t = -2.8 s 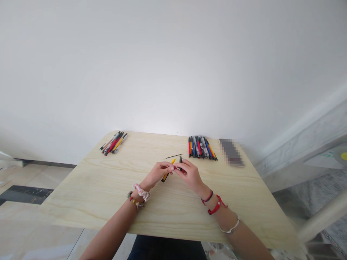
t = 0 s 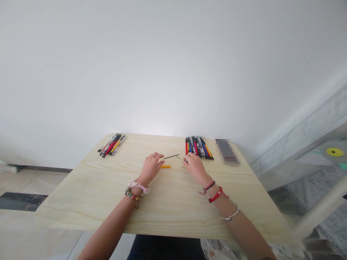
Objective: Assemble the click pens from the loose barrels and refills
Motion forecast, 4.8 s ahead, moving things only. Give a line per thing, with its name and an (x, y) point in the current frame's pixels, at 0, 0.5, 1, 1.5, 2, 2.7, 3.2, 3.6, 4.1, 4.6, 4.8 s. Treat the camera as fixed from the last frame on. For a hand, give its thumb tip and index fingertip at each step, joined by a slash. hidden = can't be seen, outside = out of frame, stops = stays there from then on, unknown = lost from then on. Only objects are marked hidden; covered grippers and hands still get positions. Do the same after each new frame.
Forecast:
yellow pen barrel: (163, 167) (163, 167) (163, 167) (163, 167) (163, 167) (163, 167) (163, 167) (163, 167) (167, 163) (169, 164) (169, 165)
thin dark pen refill: (171, 157) (170, 155) (165, 150) (176, 157) (177, 158) (178, 157) (178, 158) (181, 156) (179, 156) (179, 158) (178, 159)
small metal spring: (179, 158) (179, 158) (177, 157) (188, 151) (188, 150) (186, 152) (181, 156) hidden hidden hidden hidden
left hand: (163, 160)/(164, 157) (163, 155)/(163, 155) (161, 155)/(163, 155) (170, 161)/(172, 162) (171, 163)/(173, 164) (171, 162)/(173, 163) (172, 162)/(174, 163) (166, 167)/(167, 163) (169, 161)/(171, 162) (172, 162)/(173, 162) (172, 162)/(174, 163)
right hand: (184, 160)/(183, 161) (184, 159)/(182, 159) (178, 156)/(178, 158) (188, 150)/(188, 148) (189, 150)/(189, 149) (186, 151)/(187, 150) (179, 156)/(179, 156) (182, 154)/(182, 154) (182, 155)/(182, 154) (177, 160)/(176, 159) (177, 160)/(176, 160)

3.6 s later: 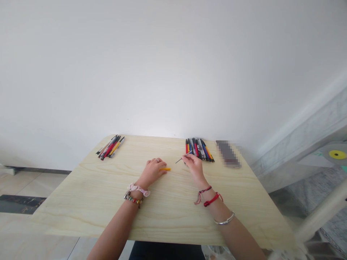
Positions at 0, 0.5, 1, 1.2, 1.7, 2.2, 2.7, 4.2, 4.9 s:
yellow pen barrel: (163, 170) (166, 166) (169, 167) (169, 168) (171, 169) (171, 168) (170, 169) (166, 165) (167, 166)
black pen grip section: hidden hidden hidden hidden hidden hidden hidden (192, 151) (184, 156)
left hand: (166, 170)/(167, 165) (169, 164)/(170, 164) (172, 165)/(173, 165) (172, 165)/(174, 166) (173, 167)/(175, 169) (173, 166)/(174, 168) (173, 167)/(174, 168) (168, 164)/(171, 164) (169, 165)/(172, 165)
right hand: (182, 157)/(182, 157) (182, 157)/(182, 156) (177, 162)/(176, 162) (177, 163)/(176, 163) (177, 165)/(176, 167) (179, 162)/(179, 163) (179, 160)/(181, 164) (192, 151)/(192, 150) (184, 157)/(185, 154)

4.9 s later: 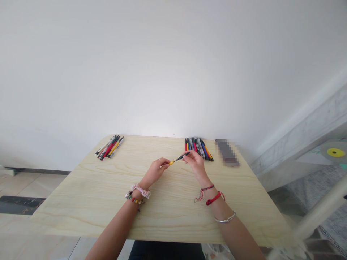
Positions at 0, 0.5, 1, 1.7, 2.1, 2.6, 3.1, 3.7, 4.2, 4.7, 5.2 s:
black pen grip section: (183, 155) (181, 161) (181, 162) (181, 162) (180, 163) (181, 164) (179, 166) (179, 166) (178, 165) stops
right hand: (183, 156)/(184, 154) (179, 161)/(183, 160) (180, 163)/(182, 161) (181, 166)/(180, 160) (180, 164)/(181, 162) (178, 165)/(179, 165) (177, 164)/(179, 165) (179, 160)/(181, 169) (178, 162)/(180, 168) (178, 164)/(177, 163) (180, 162)/(178, 163)

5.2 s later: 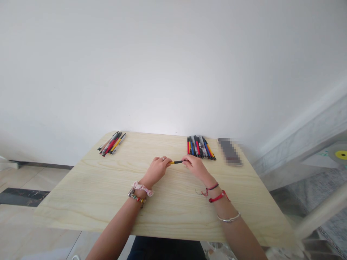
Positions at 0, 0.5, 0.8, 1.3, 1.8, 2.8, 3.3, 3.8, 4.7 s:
yellow pen barrel: (168, 163) (167, 163) (166, 166) (168, 164) (168, 164) (166, 163) (167, 161) (183, 151) (203, 147)
black pen grip section: (180, 162) (179, 162) (169, 147) (163, 149) (163, 148) (161, 147) (158, 146) (175, 137) (200, 138)
left hand: (170, 163)/(172, 162) (169, 162)/(171, 163) (170, 158)/(169, 158) (169, 158)/(168, 159) (169, 157)/(167, 160) (169, 157)/(167, 160) (166, 154)/(165, 157) (170, 156)/(169, 153) (120, 149)/(117, 147)
right hand: (183, 161)/(181, 161) (182, 157)/(185, 167) (178, 161)/(181, 157) (167, 180)/(164, 172) (166, 179)/(166, 173) (167, 178)/(164, 173) (169, 172)/(166, 164) (186, 155)/(184, 156) (200, 150)/(199, 151)

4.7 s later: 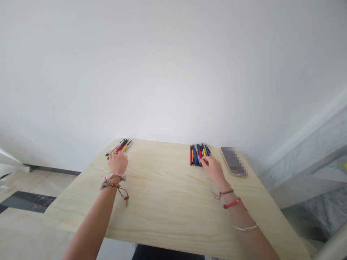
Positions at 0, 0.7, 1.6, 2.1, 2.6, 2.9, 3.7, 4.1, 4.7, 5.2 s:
white pen barrel: (117, 151) (151, 162) (164, 169) (174, 173) (176, 177) (175, 177) (175, 177) (172, 176) (172, 177) (169, 175)
clear pen grip section: hidden (162, 158) (180, 170) (188, 170) (190, 172) (189, 172) (191, 171) (189, 171) (189, 171) (195, 167)
black ink refill: hidden (159, 159) (173, 169) (183, 172) (184, 174) (183, 174) (184, 174) (181, 173) (181, 173) (181, 170)
left hand: (125, 155)/(123, 153) (147, 163)/(148, 162) (165, 168)/(167, 168) (175, 176)/(177, 172) (178, 175)/(178, 182) (177, 175)/(178, 182) (179, 174)/(179, 183) (176, 175)/(175, 180) (176, 175)/(175, 181) (173, 172)/(173, 178)
right hand: (202, 159)/(201, 160) (196, 168)/(192, 170) (188, 175)/(187, 177) (192, 165)/(193, 174) (193, 165)/(198, 175) (193, 165)/(197, 176) (195, 164)/(198, 175) (192, 169)/(192, 168) (193, 170)/(192, 168) (197, 166)/(198, 166)

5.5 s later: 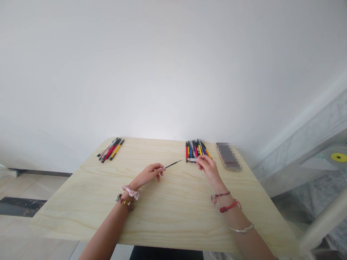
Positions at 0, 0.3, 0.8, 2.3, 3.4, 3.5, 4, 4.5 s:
white pen barrel: (160, 170) (161, 170) (168, 173) (159, 169) (164, 165) (164, 165) hidden hidden
clear pen grip section: (192, 160) (194, 162) (192, 166) (200, 160) hidden hidden hidden hidden
black ink refill: (172, 165) (172, 164) (179, 167) (171, 164) (174, 168) (174, 168) (176, 170) (178, 175)
left hand: (164, 168)/(165, 171) (165, 168)/(165, 171) (169, 171)/(171, 173) (163, 167)/(162, 169) (167, 172)/(167, 171) (166, 172)/(166, 170) (168, 173)/(167, 171) (169, 177)/(168, 174)
right hand: (197, 158)/(198, 158) (193, 162)/(193, 163) (186, 164)/(186, 164) (196, 159)/(195, 162) (189, 162)/(188, 164) (189, 163)/(187, 165) (187, 167)/(187, 171) (188, 171)/(190, 174)

